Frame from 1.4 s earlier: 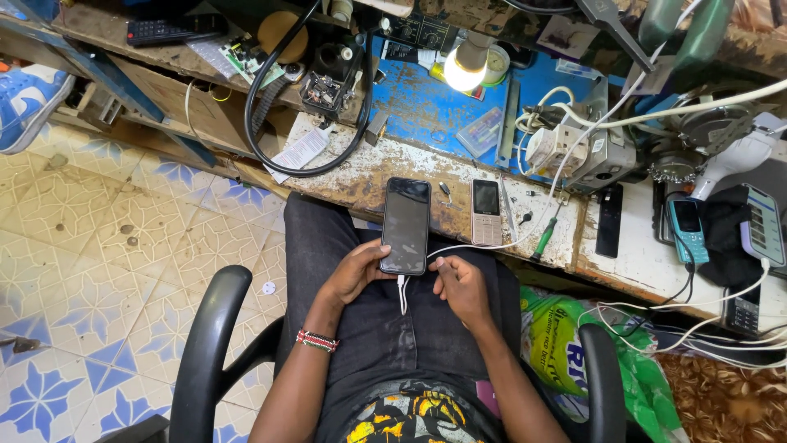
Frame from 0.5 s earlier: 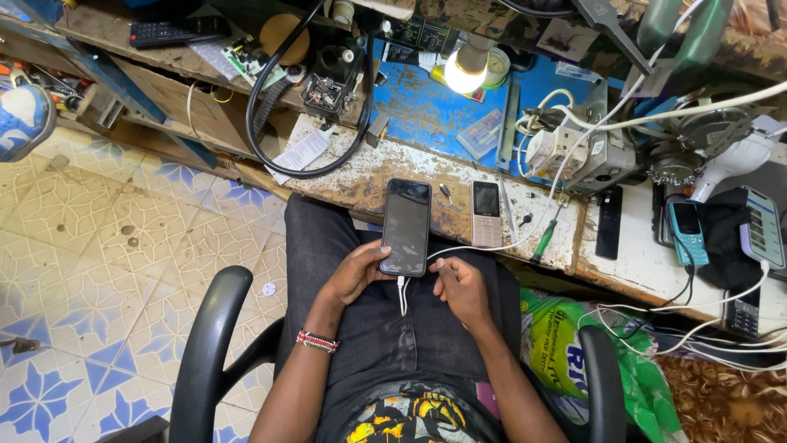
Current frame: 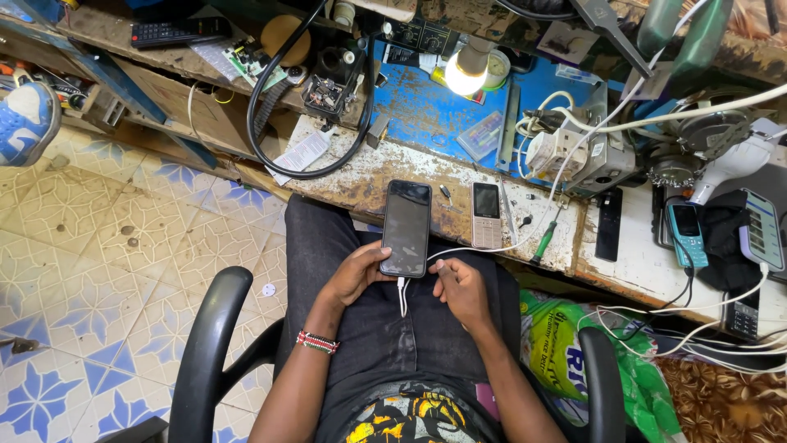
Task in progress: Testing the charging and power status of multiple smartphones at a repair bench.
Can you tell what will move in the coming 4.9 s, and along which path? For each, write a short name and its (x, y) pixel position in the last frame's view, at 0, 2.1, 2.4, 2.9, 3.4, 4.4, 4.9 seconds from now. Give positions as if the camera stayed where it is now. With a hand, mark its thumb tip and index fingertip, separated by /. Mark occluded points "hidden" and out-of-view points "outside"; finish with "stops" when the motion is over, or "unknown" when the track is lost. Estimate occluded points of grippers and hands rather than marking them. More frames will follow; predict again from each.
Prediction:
black smartphone: (406, 229) (406, 229) (406, 229) (408, 227) (409, 212) (409, 195) (409, 195)
left hand: (391, 248)/(406, 243) (390, 249)/(404, 245) (389, 249)/(404, 244) (392, 264)/(405, 238) (391, 259)/(398, 226) (384, 238)/(382, 225) (368, 227)/(377, 224)

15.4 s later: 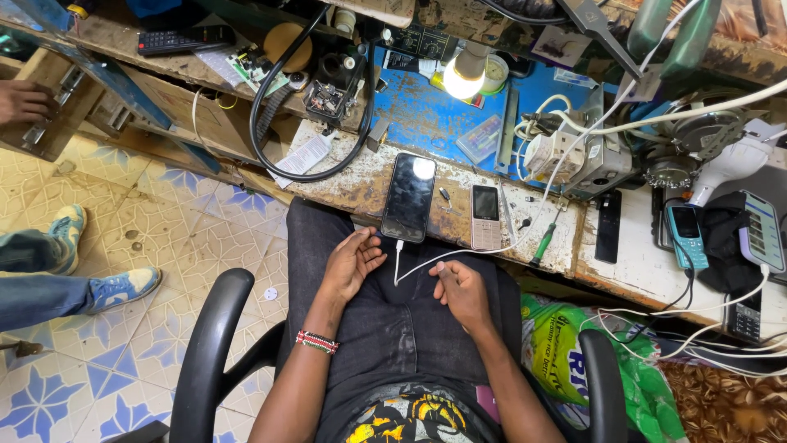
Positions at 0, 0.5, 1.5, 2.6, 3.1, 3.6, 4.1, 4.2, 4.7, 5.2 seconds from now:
right hand: (440, 265)/(429, 273) (441, 265)/(429, 273) (441, 265)/(429, 272) (440, 265)/(428, 273) (441, 265)/(428, 273) (441, 265)/(429, 273) (442, 265)/(429, 273) (442, 265)/(429, 273) (441, 265)/(430, 273) (443, 284)/(438, 293)

